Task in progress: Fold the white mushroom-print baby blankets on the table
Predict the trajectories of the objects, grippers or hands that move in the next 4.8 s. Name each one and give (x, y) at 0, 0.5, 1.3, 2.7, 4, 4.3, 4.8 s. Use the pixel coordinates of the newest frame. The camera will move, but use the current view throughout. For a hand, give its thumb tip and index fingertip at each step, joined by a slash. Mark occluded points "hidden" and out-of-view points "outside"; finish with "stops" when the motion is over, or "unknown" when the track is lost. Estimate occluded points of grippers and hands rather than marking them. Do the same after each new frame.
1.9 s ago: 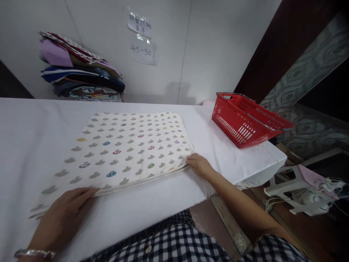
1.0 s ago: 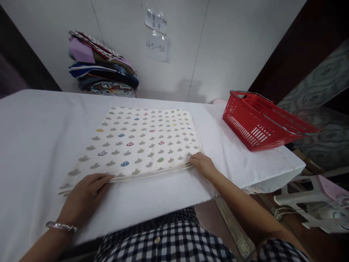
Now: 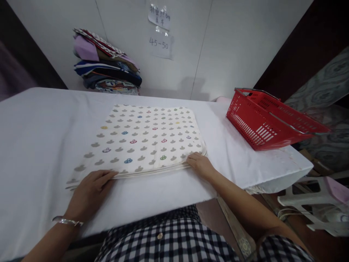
right hand: (189, 162)/(188, 166) (188, 166)/(189, 169) (191, 164)/(191, 167) (186, 166)/(185, 168) (182, 168)/(181, 169) (182, 167)/(178, 166) (183, 169)/(180, 169)

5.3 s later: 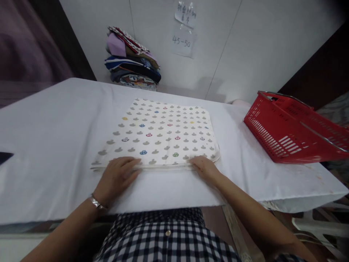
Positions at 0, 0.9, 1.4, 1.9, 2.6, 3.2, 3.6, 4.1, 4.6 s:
left hand: (139, 171)/(142, 162) (170, 168)/(171, 169) (168, 167)/(173, 166) (171, 167)/(174, 167) (173, 168)/(176, 169) (174, 168)/(177, 166) (172, 167)/(174, 168) (174, 164)/(177, 164) (174, 167)/(178, 166)

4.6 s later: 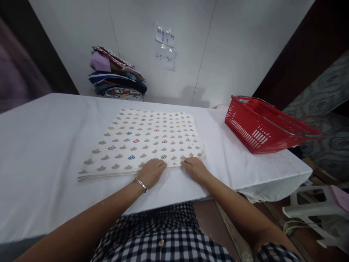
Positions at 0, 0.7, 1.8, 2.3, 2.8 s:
left hand: (162, 169)/(165, 168) (158, 169)/(166, 167) (168, 173)/(172, 172) stops
right hand: (184, 168)/(180, 165) (195, 166)/(190, 162) (203, 162)/(199, 160) (213, 158)/(211, 156) (208, 156)/(210, 160)

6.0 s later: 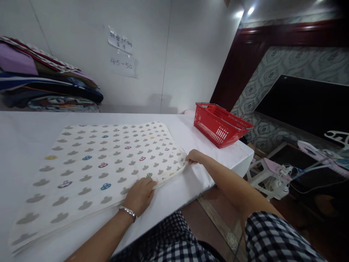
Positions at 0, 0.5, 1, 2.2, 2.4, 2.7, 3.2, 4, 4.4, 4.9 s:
left hand: (152, 189)/(156, 187) (152, 189)/(157, 187) (152, 189)/(157, 188) (179, 171)/(177, 175) (178, 171)/(177, 175) (178, 172)/(178, 172) (180, 173)/(179, 175) (180, 175)/(180, 176) (179, 174)/(178, 175) (178, 173)/(178, 174)

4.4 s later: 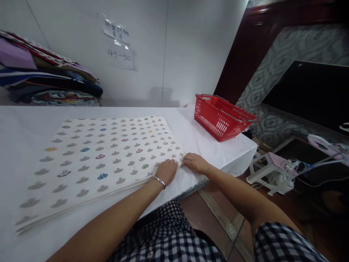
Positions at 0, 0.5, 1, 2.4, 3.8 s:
white mushroom-print baby blanket: (111, 151) (112, 151) (111, 151) (123, 155) (116, 156)
left hand: (175, 167)/(175, 168) (174, 166)/(174, 167) (174, 168)/(175, 169) outside (12, 240)/(7, 230)
right hand: (185, 165)/(184, 164) (184, 163)/(183, 163) (180, 163)/(177, 161) (173, 171)/(169, 164) (36, 232)/(25, 225)

